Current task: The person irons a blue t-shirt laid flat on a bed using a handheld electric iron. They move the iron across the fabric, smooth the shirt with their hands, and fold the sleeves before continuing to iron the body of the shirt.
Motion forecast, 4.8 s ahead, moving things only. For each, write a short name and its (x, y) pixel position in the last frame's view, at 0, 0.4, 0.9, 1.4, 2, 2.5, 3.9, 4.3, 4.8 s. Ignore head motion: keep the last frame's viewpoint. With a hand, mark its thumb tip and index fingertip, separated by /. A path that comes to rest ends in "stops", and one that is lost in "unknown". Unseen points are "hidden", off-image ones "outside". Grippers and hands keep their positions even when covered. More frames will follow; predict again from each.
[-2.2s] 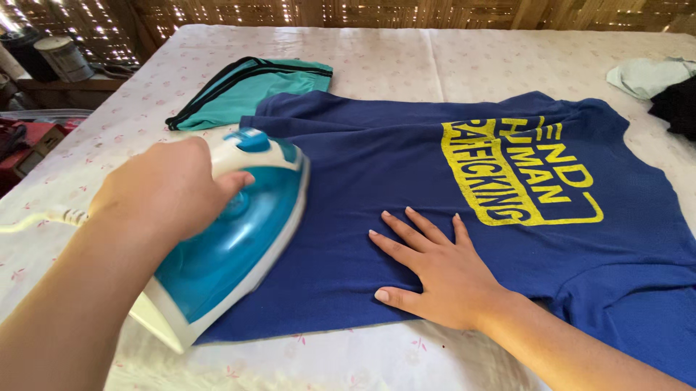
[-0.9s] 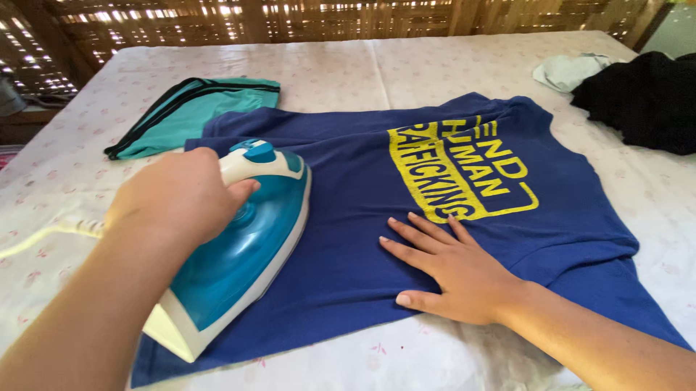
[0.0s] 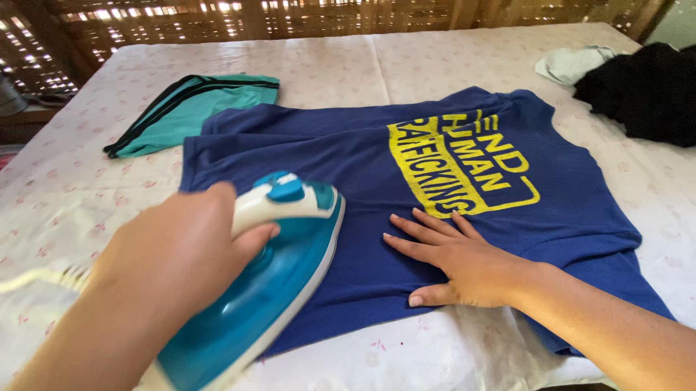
teal and white electric iron: (250, 277) (263, 223) (253, 260) (277, 276) (290, 259) (286, 242) (267, 246) (170, 273) (144, 309)
left hand: (268, 234)/(216, 234) (292, 176)/(255, 174) (277, 209)/(227, 209) (290, 237)/(238, 236) (312, 220)/(263, 221) (316, 196)/(275, 190) (290, 198)/(257, 192) (187, 222)/(140, 220) (151, 264)/(88, 271)
right hand: (412, 309)/(384, 236) (421, 325)/(387, 230) (427, 322)/(398, 234) (441, 325)/(406, 232) (419, 307)/(402, 230) (412, 313)/(391, 225) (376, 259)/(372, 211) (339, 245)/(339, 202) (327, 261)/(324, 210)

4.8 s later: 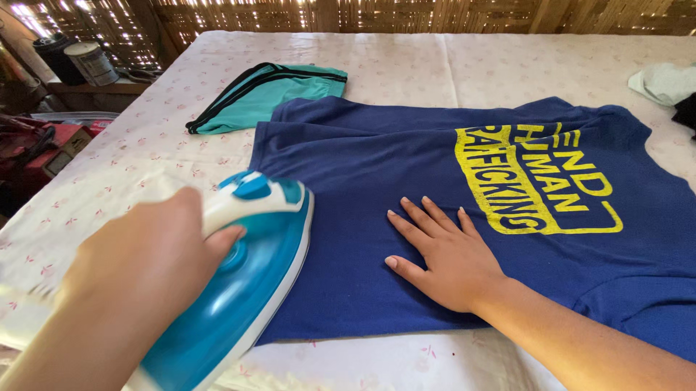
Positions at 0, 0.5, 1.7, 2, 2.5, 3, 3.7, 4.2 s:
teal and white electric iron: (223, 282) (204, 227) (186, 301) (201, 233) (226, 276) (239, 267) (267, 240) (280, 233)
left hand: (234, 241)/(180, 240) (211, 183)/(168, 192) (187, 268)/(128, 279) (212, 183)/(178, 204) (224, 245)/(173, 251) (254, 220)/(210, 215) (287, 198)/(250, 192) (306, 190)/(262, 185)

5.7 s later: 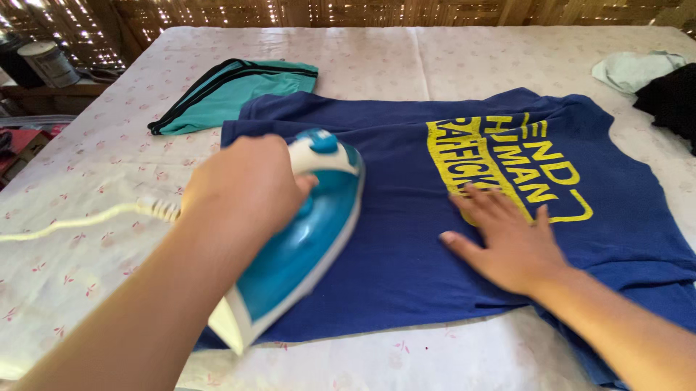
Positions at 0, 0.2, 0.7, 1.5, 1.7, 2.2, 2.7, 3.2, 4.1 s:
teal and white electric iron: (288, 234) (296, 267) (300, 212) (346, 219) (371, 258) (390, 207) (401, 217) (416, 256) (424, 249)
left hand: (311, 183)/(277, 174) (308, 229)/(264, 222) (325, 169)/(289, 164) (374, 181)/(339, 171) (381, 230)/(343, 219) (425, 165)/(395, 154) (442, 176)/(410, 162) (446, 228)/(407, 212) (428, 225)/(418, 202)
right hand: (447, 242)/(458, 193) (491, 227)/(499, 182) (497, 226)/(506, 182) (494, 227)/(506, 182) (495, 227)/(506, 182) (497, 226)/(508, 184) (496, 227)/(507, 184) (493, 249)/(514, 197) (500, 295)/(543, 217)

